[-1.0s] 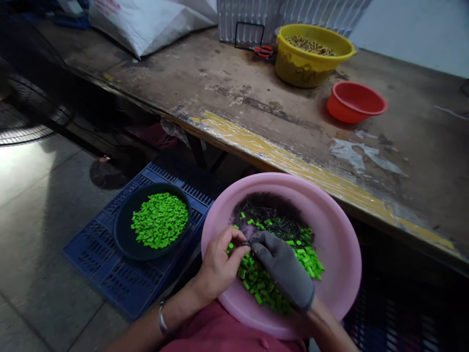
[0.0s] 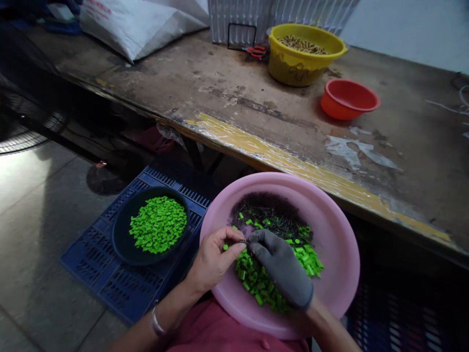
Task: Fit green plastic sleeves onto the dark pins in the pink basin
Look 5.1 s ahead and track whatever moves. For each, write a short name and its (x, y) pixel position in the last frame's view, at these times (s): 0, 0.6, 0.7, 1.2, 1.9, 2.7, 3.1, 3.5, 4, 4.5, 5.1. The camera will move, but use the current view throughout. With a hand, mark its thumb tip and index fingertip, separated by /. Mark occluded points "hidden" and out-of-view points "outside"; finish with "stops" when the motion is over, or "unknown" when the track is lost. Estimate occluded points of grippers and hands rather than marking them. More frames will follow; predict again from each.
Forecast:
green plastic sleeve: hidden (230, 238) (232, 240) (239, 246) (241, 247) (242, 249) (244, 247) (240, 244) (242, 246) (244, 247) (241, 264)
left hand: (244, 244)/(243, 242) (236, 241)/(236, 232) (238, 241)/(238, 233) (243, 247)/(239, 241) (242, 241)/(242, 244) (243, 241)/(241, 247) (244, 242)/(243, 247) (241, 237)/(236, 248) (241, 243)/(241, 246) (244, 246)/(243, 248) (236, 263)/(239, 265)
right hand: (251, 243)/(250, 249) (262, 281)/(262, 291) (263, 280)/(259, 289) (257, 252)/(251, 255) (259, 251)/(249, 250) (255, 254)/(246, 254) (255, 251)/(250, 257) (256, 252)/(246, 246) (257, 253)/(246, 247) (256, 251)/(250, 256) (240, 264)/(250, 267)

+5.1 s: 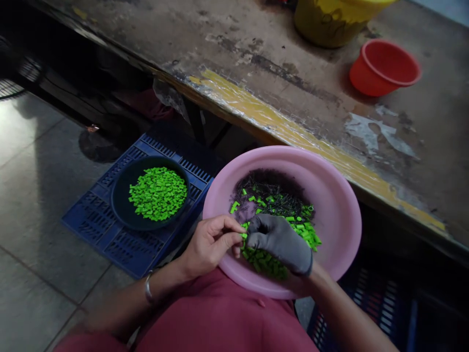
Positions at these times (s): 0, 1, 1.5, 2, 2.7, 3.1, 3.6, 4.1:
green plastic sleeve: hidden hidden hidden hidden (249, 222) (248, 224) (252, 224) (251, 255)
left hand: (240, 234)/(242, 236) (241, 241)/(250, 246) (248, 243)/(246, 249) (257, 248)/(256, 242) (250, 222)/(249, 218) (251, 219)/(249, 221) (253, 221)/(252, 221) (250, 251)/(255, 256)
right hand: (243, 235)/(252, 239) (250, 242)/(245, 241) (257, 247)/(257, 249) (266, 230)/(257, 229) (264, 223)/(261, 227) (262, 227)/(253, 227) (261, 225)/(256, 234) (249, 259)/(262, 268)

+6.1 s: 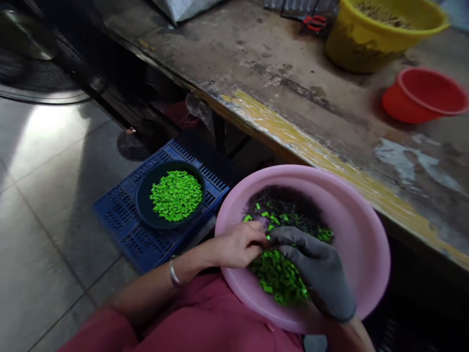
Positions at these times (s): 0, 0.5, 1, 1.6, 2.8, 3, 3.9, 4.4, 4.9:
green plastic sleeve: (268, 238) (269, 234) (269, 235) (270, 236) (265, 238) (264, 241) (262, 241) (262, 251) (260, 255)
thin dark pin: hidden (278, 235) (276, 237) (274, 237) (267, 235) (269, 240) (265, 241) hidden hidden
left hand: (261, 251)/(265, 255) (269, 232)/(269, 228) (269, 229)/(268, 238) (273, 232)/(266, 233) (266, 231)/(259, 236) (266, 240)/(262, 241) (260, 236)/(257, 243) (260, 249)/(261, 254) (256, 255)/(257, 257)
right hand: (280, 245)/(274, 240) (284, 245)/(277, 241) (281, 246)/(272, 241) (279, 245)/(270, 242) (275, 243)/(264, 241) (271, 241)/(269, 249) (270, 248)/(263, 245) (261, 246)/(271, 264) (261, 262)/(265, 274)

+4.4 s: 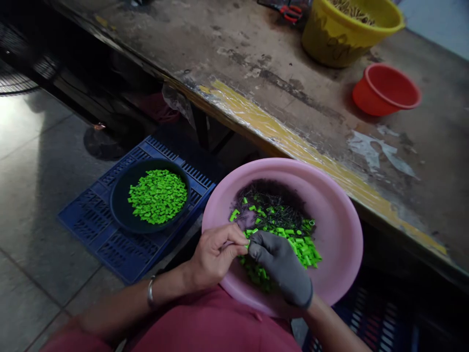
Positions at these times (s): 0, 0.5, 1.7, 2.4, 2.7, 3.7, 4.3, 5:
left hand: (245, 247)/(246, 252) (242, 253)/(243, 255) (245, 254)/(243, 259) (242, 268)/(238, 276) (236, 274)/(235, 282) (230, 237)/(231, 231) (224, 226)/(224, 227) (217, 225)/(214, 229)
right hand: (247, 243)/(257, 259) (247, 260)/(252, 270) (247, 228)/(246, 229) (243, 237)/(242, 239) (243, 245)/(241, 248) (237, 234)/(233, 228) (230, 220)/(228, 226) (221, 223)/(220, 219)

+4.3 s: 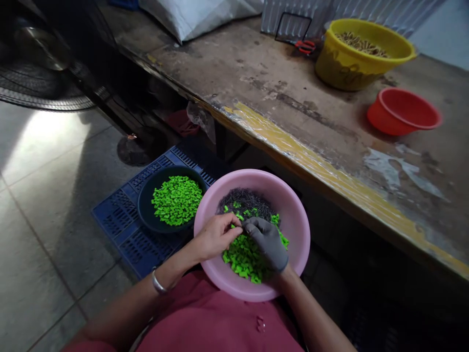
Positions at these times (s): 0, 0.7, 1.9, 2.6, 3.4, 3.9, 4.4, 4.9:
left hand: (241, 230)/(240, 231) (235, 228)/(231, 232) (222, 232)/(217, 239) (208, 238)/(214, 226) (212, 208)/(217, 211) (216, 208)/(217, 211) (215, 205)/(213, 211) (218, 208)/(214, 214)
right hand: (246, 225)/(244, 231) (238, 227)/(238, 223) (230, 222)/(232, 217) (221, 224)/(222, 221) (220, 212)/(218, 214) (222, 214)/(221, 217) (223, 214)/(216, 211) (228, 214)/(221, 218)

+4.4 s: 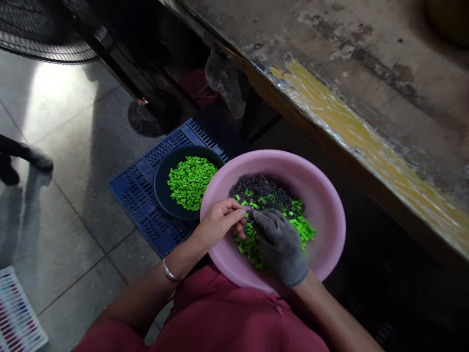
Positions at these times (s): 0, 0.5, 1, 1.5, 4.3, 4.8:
right hand: (257, 222)/(248, 216) (261, 221)/(251, 223) (253, 218)/(256, 223) (244, 230)/(251, 239) unknown

